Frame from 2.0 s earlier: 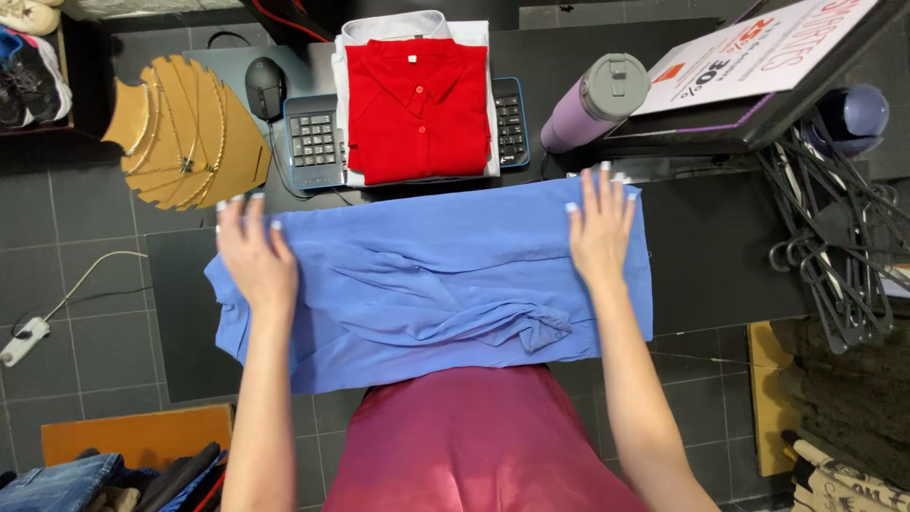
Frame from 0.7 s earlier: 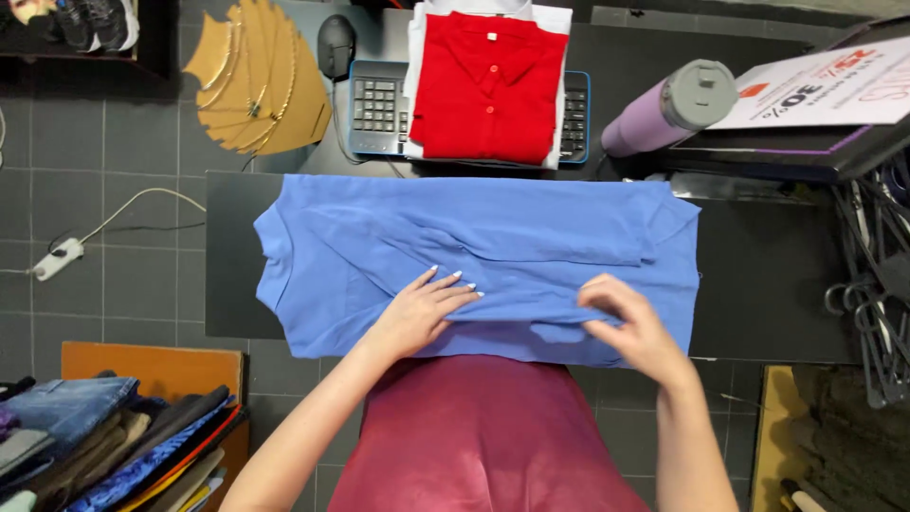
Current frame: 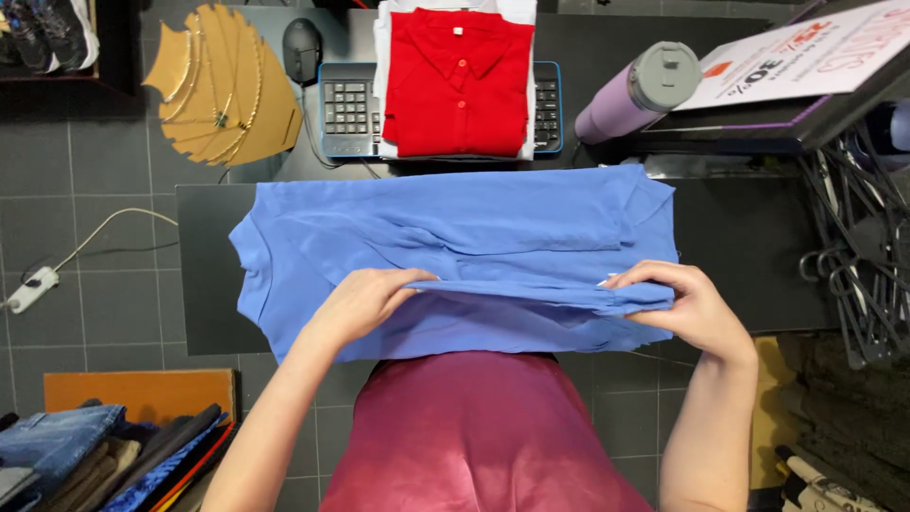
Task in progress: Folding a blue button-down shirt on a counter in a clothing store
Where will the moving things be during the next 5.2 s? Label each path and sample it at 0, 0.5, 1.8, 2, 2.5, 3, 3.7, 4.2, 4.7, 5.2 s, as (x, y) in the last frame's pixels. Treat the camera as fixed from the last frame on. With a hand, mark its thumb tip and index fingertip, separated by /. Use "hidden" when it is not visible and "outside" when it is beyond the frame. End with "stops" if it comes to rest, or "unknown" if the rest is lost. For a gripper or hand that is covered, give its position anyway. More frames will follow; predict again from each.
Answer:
blue button-down shirt: (452, 262) (461, 263) (466, 266) (463, 263) (473, 262) (476, 270) (484, 263) (509, 258) (475, 265) (456, 269)
left hand: (415, 287)/(435, 277) (443, 214)/(445, 216) (351, 197)/(343, 195) (350, 199)/(341, 174) (444, 236)/(435, 188) (599, 214)/(590, 171) (609, 225)/(654, 190) (649, 205)/(666, 184) (570, 196)/(590, 192) (485, 214)/(497, 221)
right hand: (617, 317)/(615, 293) (656, 220)/(656, 204) (658, 202)/(661, 196) (672, 202)/(681, 194) (611, 223)/(639, 190) (633, 314)/(689, 312) (619, 311)/(645, 313) (678, 293)/(694, 293) (567, 318)/(583, 309) (503, 325)/(495, 291)

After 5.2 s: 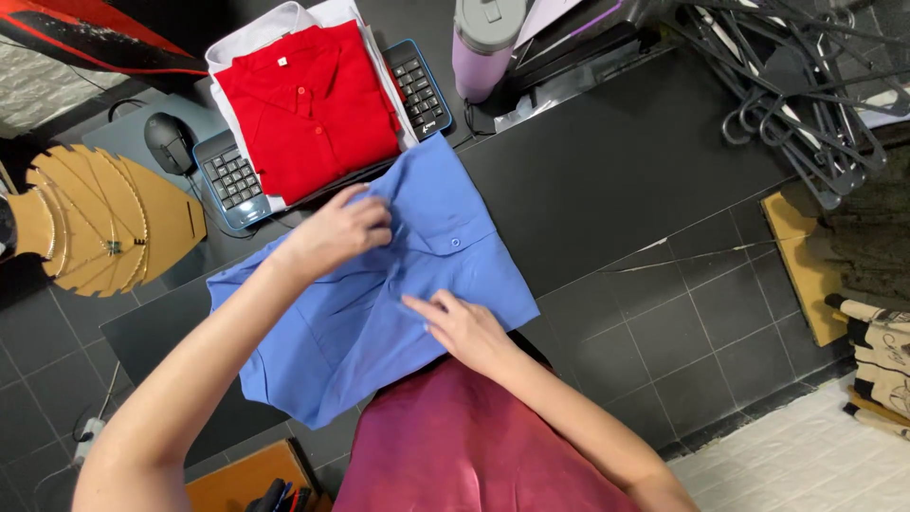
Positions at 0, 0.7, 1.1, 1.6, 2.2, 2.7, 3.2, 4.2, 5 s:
blue button-down shirt: (377, 292) (354, 292) (350, 307) (361, 308) (334, 315) (387, 275) (401, 270) (435, 284) (268, 95)
left hand: (374, 231)/(387, 233) (311, 327)/(311, 309) (307, 415)/(293, 427) (314, 410)/(305, 411) (371, 407)/(357, 408) (437, 342)/(437, 325) (377, 245)/(366, 211) (389, 290)/(359, 289) (169, 117)/(182, 105)
right hand: (430, 330)/(406, 302) (377, 327)/(363, 321) (275, 268)/(228, 275) (270, 262)/(250, 272) (284, 251)/(251, 264) (441, 194)/(425, 200) (461, 300)/(441, 284) (498, 288)/(520, 268) (355, 58)/outside

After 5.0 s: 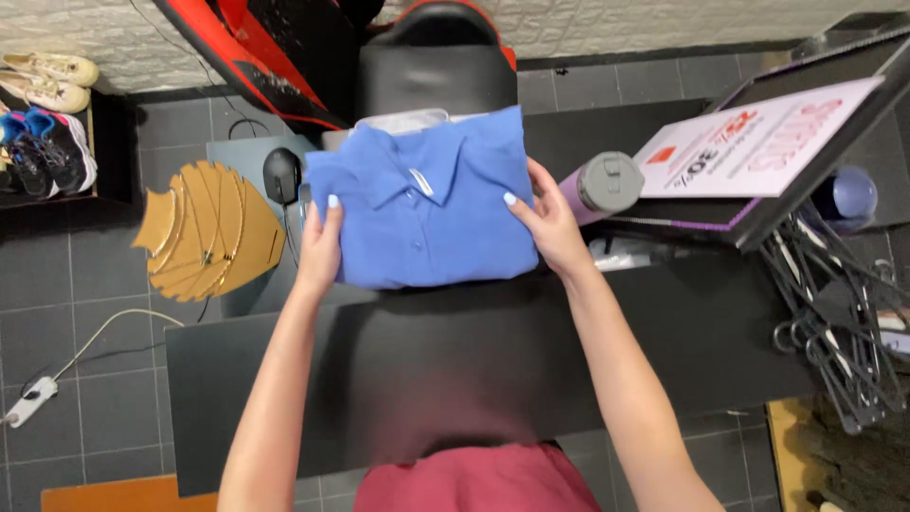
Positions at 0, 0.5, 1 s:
left hand: (336, 196)/(344, 185) (390, 226)/(359, 210) (372, 189)/(356, 200)
right hand: (504, 201)/(517, 156) (486, 221)/(502, 198) (486, 189)/(495, 185)

